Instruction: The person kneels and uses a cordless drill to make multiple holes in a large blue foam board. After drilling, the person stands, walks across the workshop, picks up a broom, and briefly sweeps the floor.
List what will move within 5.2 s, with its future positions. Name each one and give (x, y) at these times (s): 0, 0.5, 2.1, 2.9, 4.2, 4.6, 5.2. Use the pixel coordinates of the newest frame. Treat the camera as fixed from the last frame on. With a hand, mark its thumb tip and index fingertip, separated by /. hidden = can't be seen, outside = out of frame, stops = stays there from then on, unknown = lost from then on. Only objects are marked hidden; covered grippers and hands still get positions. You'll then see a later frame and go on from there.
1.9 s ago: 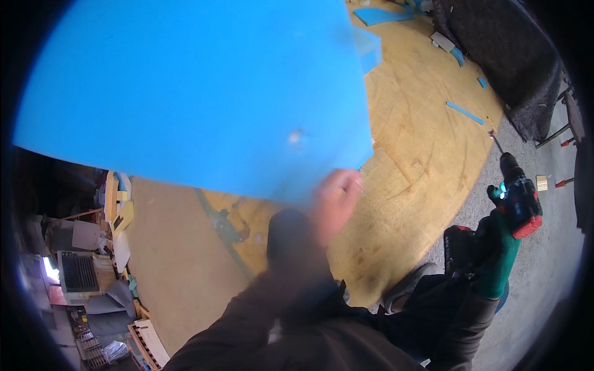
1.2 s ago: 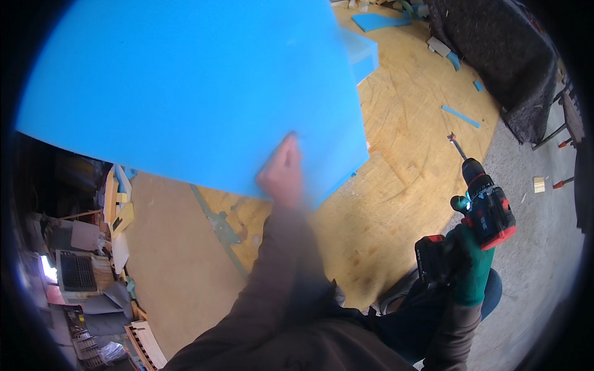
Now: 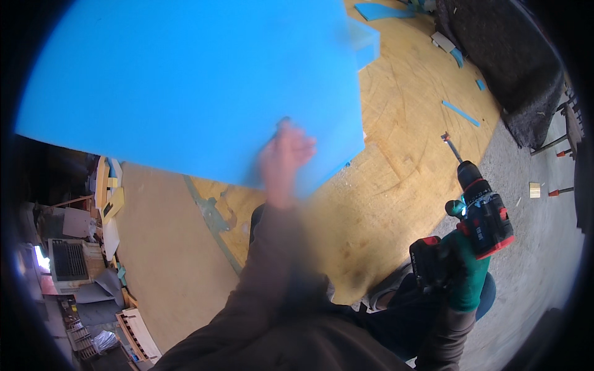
red and black cordless drill: (481, 220) (474, 222) (344, 170) (334, 174) (536, 251) (534, 263) (499, 242)
left hand: (288, 131)/(300, 138) (297, 141)/(289, 133) (275, 129)/(273, 126) (267, 193)/(274, 190) (348, 178)/(340, 175) (372, 183)/(365, 176) (407, 178)/(404, 179)
right hand: (457, 235)/(453, 229) (447, 239)/(447, 225) (337, 194)/(324, 166) (322, 198)/(310, 175) (517, 267)/(514, 255) (514, 272)/(504, 277) (476, 252)/(473, 259)

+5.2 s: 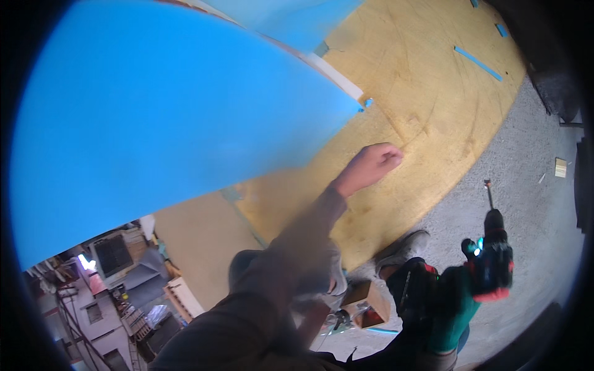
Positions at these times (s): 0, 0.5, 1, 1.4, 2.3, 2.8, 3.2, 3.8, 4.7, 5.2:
red and black cordless drill: (490, 267) (428, 274) hidden hidden hidden hidden hidden hidden hidden hidden
left hand: (402, 158)/(401, 156) (265, 220)/(270, 206) (267, 333)/(268, 326) (257, 329)/(258, 322) outside unknown
right hand: (461, 269)/(456, 277) (405, 278)/(414, 263) (511, 335)/(529, 304) unknown

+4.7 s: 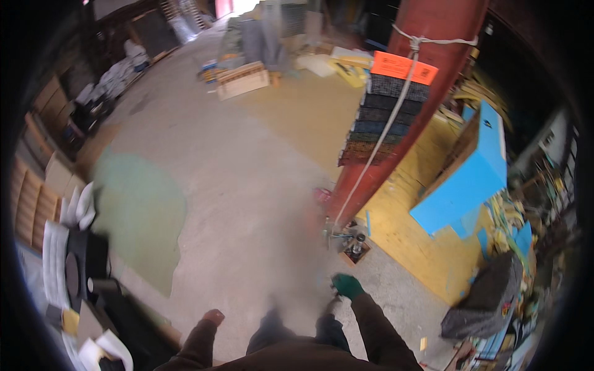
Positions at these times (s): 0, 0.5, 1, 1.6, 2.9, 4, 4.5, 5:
left hand: (223, 317)/(222, 318) (257, 292)/(253, 291) (302, 321)/(297, 319) (293, 320)/(287, 320) (215, 268)/(223, 268) (155, 57)/(159, 55) (173, 31)/(176, 28) (175, 52)/(176, 52)
right hand: (334, 284)/(334, 286) (315, 359)/(323, 354) outside outside (297, 258)/(298, 259) (240, 153)/(240, 157) (219, 85)/(219, 87) (216, 78)/(217, 80)

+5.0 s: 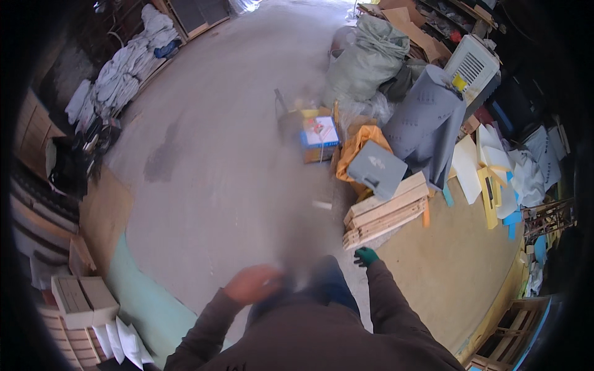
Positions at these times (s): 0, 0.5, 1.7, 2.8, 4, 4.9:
short straw broom: hidden (336, 120) (363, 106) outside outside outside
left hand: (280, 286)/(282, 276) (315, 195)/(318, 183) (306, 149)/(309, 152) (297, 236)/(297, 232) (381, 353)/(381, 350) outside
right hand: (354, 251)/(354, 250) (350, 160)/(351, 161) (359, 116)/(363, 115) (306, 370)/outside outside outside

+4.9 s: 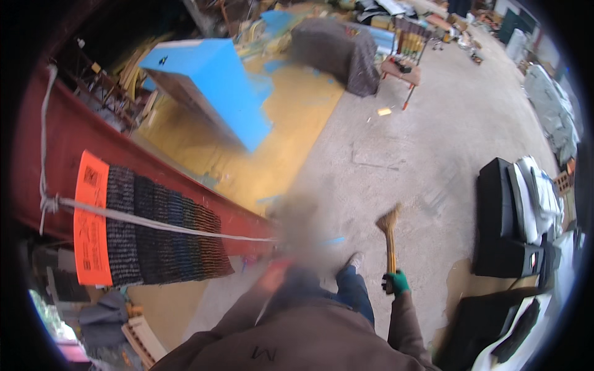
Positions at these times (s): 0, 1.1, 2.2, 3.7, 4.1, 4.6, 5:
short straw broom: (390, 243) (286, 167) (306, 130) (377, 127) stops
blue foam-covered sofa frame: (212, 91) (214, 113) (213, 115) (206, 85) stops
black marker pen with tape measure: (163, 60) (163, 60) (163, 60) (163, 60) (163, 60) (165, 66) (183, 45)
left hand: (289, 276)/(290, 268) (209, 66)/(202, 51) (210, 71)/(200, 57) (193, 62)/(191, 64) (163, 74)/(160, 69) (162, 77)/(158, 80) (176, 57)/(175, 61)
right hand: (385, 273)/(388, 271) (302, 148)/(305, 147) (306, 119)/(308, 121) (342, 100)/(343, 104) (333, 97)/(337, 102) (326, 102)/(331, 108) (335, 108)/(339, 112)

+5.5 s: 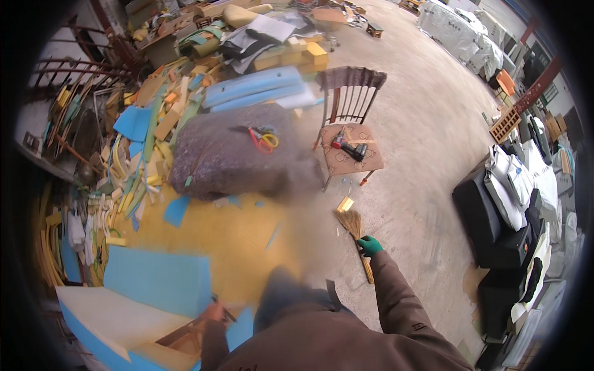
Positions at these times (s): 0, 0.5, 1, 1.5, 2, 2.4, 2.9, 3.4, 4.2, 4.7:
red and black cordless drill: (348, 147) (348, 147) (343, 148) (443, 130) (446, 95) (446, 78) (445, 65) (444, 62) (429, 28) hidden
black marker pen with tape measure: (224, 309) (270, 274) hidden hidden hidden (378, 59) (384, 37) (387, 23) (392, 22) (377, 4)
left hand: (221, 303)/(223, 311) (277, 275)/(272, 281) (314, 306)/(307, 316) (358, 225)/(349, 234) (388, 147)/(381, 155) (380, 64)/(376, 67) (399, 77)/(395, 81) (386, 24)/(384, 26) (392, 24)/(392, 25) (378, 6)/(376, 8)
right hand: (356, 243)/(357, 243) (351, 191)/(353, 184) (345, 158)/(345, 155) (439, 143)/(434, 141) (455, 137)/(455, 138) (448, 103)/(449, 103) (444, 71)/(444, 71) (441, 67)/(441, 67) (428, 32)/(429, 32) (417, 25)/(417, 26)

